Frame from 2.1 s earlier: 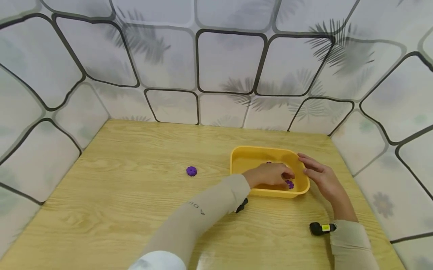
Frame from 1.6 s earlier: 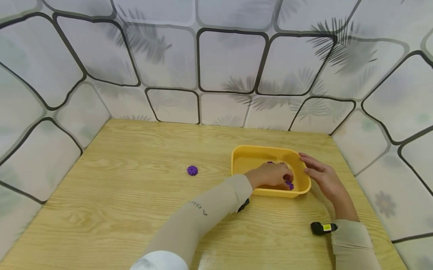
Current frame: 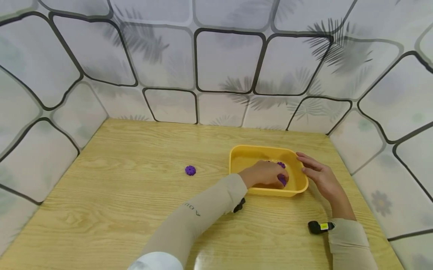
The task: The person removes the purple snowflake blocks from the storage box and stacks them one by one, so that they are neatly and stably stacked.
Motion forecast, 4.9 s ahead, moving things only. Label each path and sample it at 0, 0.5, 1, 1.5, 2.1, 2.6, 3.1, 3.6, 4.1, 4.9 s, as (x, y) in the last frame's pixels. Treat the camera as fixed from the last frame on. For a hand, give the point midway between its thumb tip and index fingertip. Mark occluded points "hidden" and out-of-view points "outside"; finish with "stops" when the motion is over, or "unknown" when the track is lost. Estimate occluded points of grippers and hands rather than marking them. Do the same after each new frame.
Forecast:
purple snowflake block: (283, 181) (284, 176) (278, 161) (273, 164) (270, 162) (263, 160) (230, 158) (198, 160) (188, 166) (189, 170)
left hand: (286, 184) (285, 177) (279, 164) (275, 165) (270, 162) (265, 161) (233, 161) (201, 161) (191, 167) (192, 170)

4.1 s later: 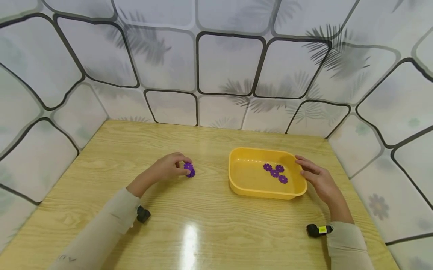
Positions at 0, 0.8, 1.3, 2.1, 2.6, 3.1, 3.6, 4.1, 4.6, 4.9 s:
left hand: (191, 168) (192, 171) (216, 154) (267, 166) (270, 171) (267, 172) (266, 174) (269, 173) (270, 170) (268, 167)

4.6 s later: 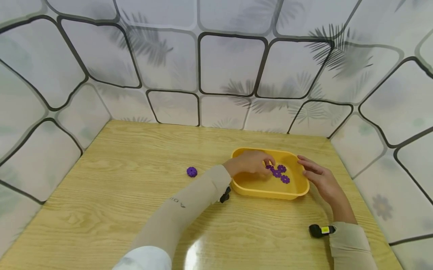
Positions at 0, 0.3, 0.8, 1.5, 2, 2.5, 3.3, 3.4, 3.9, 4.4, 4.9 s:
purple snowflake block: (271, 168) (268, 164) (251, 157) (212, 162) (194, 164) (191, 169) stops
left hand: (272, 170) (270, 167) (254, 159) (214, 163) (197, 165) (194, 169) (193, 171) (193, 171) (217, 156) (268, 163) (280, 175)

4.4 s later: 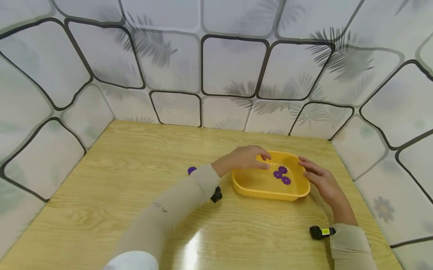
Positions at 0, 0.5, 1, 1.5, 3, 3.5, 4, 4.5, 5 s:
purple snowflake block: (277, 175) (277, 175) (277, 175) (276, 177) (215, 158) (195, 164) (192, 169) stops
left hand: (269, 164) (281, 175) (280, 176) (278, 178) (218, 159) (198, 165) (194, 170) (196, 167) (240, 159)

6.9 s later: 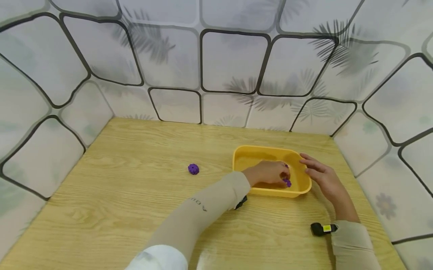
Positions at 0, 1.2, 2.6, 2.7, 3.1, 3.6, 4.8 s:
purple snowflake block: (288, 182) (278, 161) (195, 161) (193, 164) (193, 167) (194, 168) hidden
left hand: (288, 183) (279, 162) (198, 163) (196, 165) (194, 168) (193, 167) (253, 153)

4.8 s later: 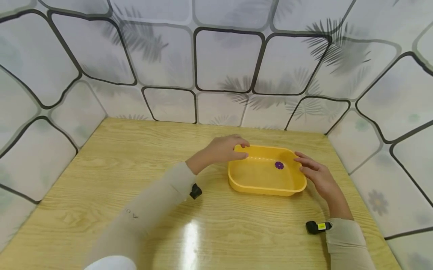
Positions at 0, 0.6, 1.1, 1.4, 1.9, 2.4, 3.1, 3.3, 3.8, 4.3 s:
purple snowflake block: (279, 165) (279, 165) (280, 165) (277, 168) (276, 170) (276, 172) (275, 172) (276, 172) (275, 171) (262, 160)
left hand: (248, 152) (282, 162) (281, 168) (279, 170) (277, 172) (275, 173) (276, 172) (276, 173) (275, 173) (263, 163)

